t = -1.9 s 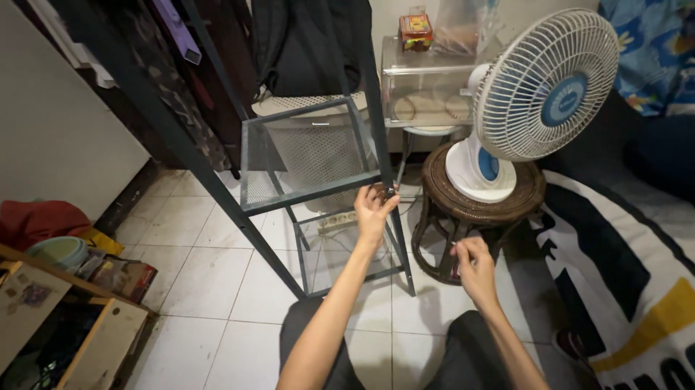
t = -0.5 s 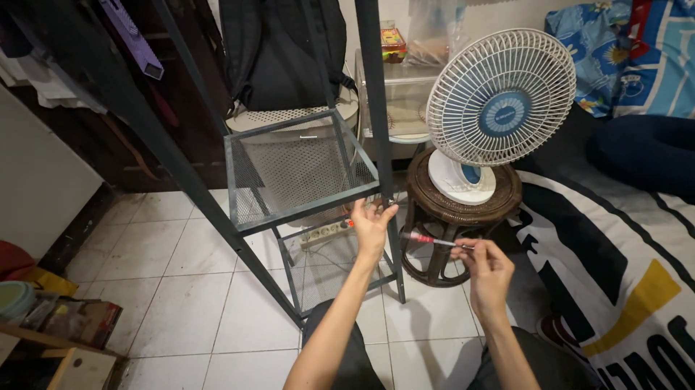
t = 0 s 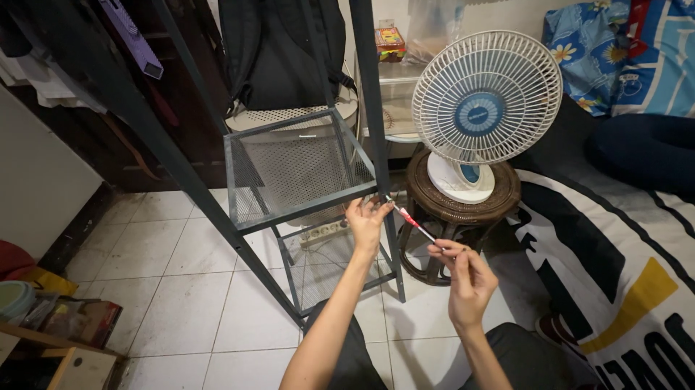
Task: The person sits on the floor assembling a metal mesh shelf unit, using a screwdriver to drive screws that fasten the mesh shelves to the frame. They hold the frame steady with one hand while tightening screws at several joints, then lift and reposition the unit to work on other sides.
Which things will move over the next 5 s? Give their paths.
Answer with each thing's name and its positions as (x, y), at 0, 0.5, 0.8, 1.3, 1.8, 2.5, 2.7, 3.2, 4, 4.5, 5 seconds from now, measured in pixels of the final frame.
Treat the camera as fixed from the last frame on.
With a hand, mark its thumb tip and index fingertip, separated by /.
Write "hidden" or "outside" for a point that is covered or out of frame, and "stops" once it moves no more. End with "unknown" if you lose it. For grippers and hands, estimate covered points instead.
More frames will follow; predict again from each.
right hand: (462, 253)/(445, 254) (460, 253)/(443, 253) (441, 259)/(425, 253) (426, 249)/(417, 243) (425, 238)/(418, 237) (421, 235)/(417, 242) (418, 237)/(428, 241) (419, 235)/(428, 240) (421, 235)/(421, 239) (420, 232)/(427, 235) (420, 231)/(427, 234)

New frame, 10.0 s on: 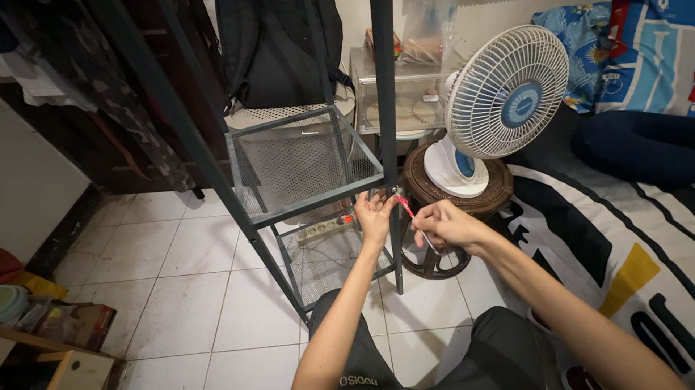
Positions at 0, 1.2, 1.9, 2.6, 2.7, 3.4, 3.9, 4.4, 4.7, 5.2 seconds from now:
hex key with red tape: (416, 221) (403, 251) (325, 253) (321, 268) (320, 269) (290, 259) (286, 251) (285, 247) (284, 247) (276, 254)
silver screw: (311, 133) (307, 141) (304, 256) (299, 255) (299, 253) (280, 235) hidden hidden hidden hidden
left hand: (394, 196)/(382, 185) (305, 146)/(302, 134) (297, 250)/(295, 252) (277, 236)/(250, 218) (276, 238)/(252, 220) (294, 242)/(267, 214) (292, 241)/(270, 214) (293, 238)/(277, 213) (279, 246)/(265, 210) (288, 232)/(267, 209)
right hand: (413, 223)/(414, 231) (406, 257)/(405, 266) (314, 259)/(313, 244) (309, 264)/(310, 257) (306, 264)/(308, 256) (283, 251)/(284, 242) (285, 242)/(284, 233) (277, 232)/(284, 231) (277, 232)/(286, 230) (279, 240)/(282, 230)

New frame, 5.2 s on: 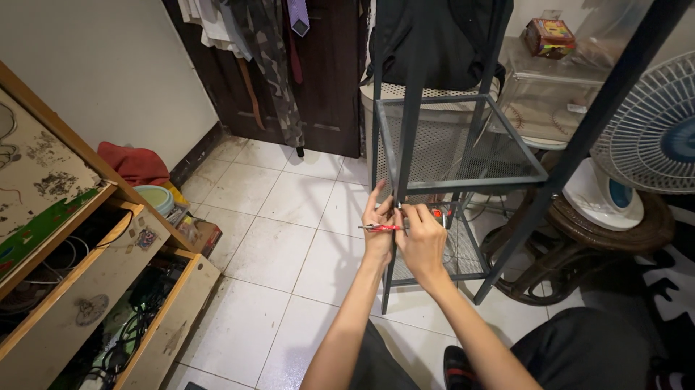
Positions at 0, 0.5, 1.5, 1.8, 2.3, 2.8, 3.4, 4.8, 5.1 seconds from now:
hex key with red tape: (392, 227) (400, 223) (394, 226) (396, 227) (402, 228) (416, 264) (416, 250) stops
left hand: (402, 210)/(384, 182) (402, 215)/(397, 189) (403, 206)/(397, 184) (404, 208)/(396, 186) (406, 217)/(394, 186) (406, 233)/(415, 229) (406, 217)/(417, 216) (412, 227)/(407, 221) (412, 224)/(404, 221)
right hand: (398, 215)/(404, 207) (401, 210)/(410, 209) (401, 210)/(409, 215) (401, 210)/(410, 216) (404, 232)/(413, 220) (419, 270)/(405, 269) (421, 297)/(416, 270) (440, 303)/(429, 284) (424, 302)/(411, 280)

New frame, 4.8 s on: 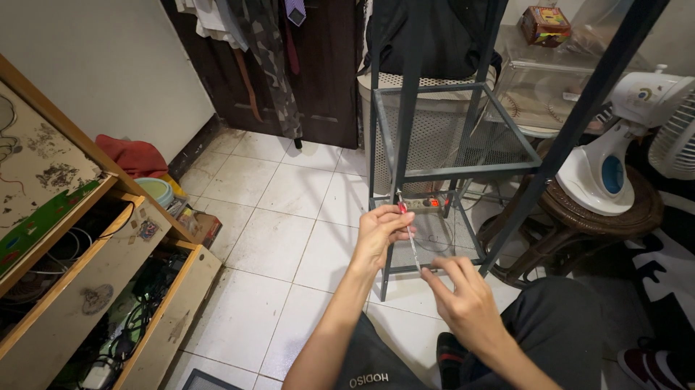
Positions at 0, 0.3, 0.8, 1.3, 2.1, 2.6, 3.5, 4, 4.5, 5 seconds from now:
left hand: (410, 215)/(405, 210) (410, 212)/(402, 209) (404, 217)/(421, 212) (407, 216)/(409, 219) (407, 211)/(411, 213) (404, 216)/(407, 219) (404, 220)/(404, 220) (410, 223)/(398, 220) (413, 224)/(397, 220) (395, 218)/(412, 218)
right hand: (438, 287)/(426, 269) (421, 287)/(410, 265) (409, 274)/(418, 268) (426, 287)/(414, 265) (413, 258)/(422, 260) (427, 276)/(402, 265) (418, 274)/(407, 266) (415, 281)/(398, 270) (445, 274)/(399, 272) (400, 281)/(404, 274)

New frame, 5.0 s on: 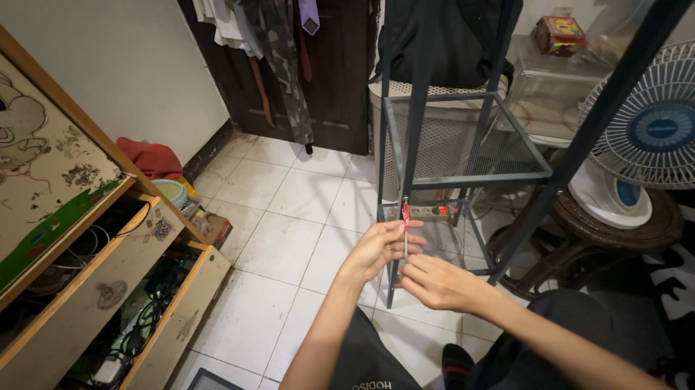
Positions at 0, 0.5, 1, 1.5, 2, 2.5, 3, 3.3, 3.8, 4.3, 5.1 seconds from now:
hex key with red tape: (406, 238) (415, 238) (417, 236) (418, 236) (417, 238) (415, 239) (423, 244) (499, 252) (563, 245) (565, 245) (555, 243)
left hand: (403, 224)/(419, 225) (409, 224)/(414, 226) (411, 205)/(397, 181) (408, 209)/(399, 185) (392, 213)/(401, 210) (411, 220)/(420, 221) (420, 224)/(428, 211) (487, 225)/(487, 209) (545, 214)/(549, 201) (543, 212)/(545, 200) (542, 221)/(552, 219)
right hand: (406, 288)/(410, 281) (404, 268)/(420, 267) (415, 271)/(421, 258) (418, 263)/(426, 260) (419, 269)/(419, 267) (417, 266)/(414, 262) (424, 278)/(423, 272) (515, 291)/(508, 277) (583, 283)/(584, 271) (587, 280)/(587, 268) (591, 269)/(593, 262)

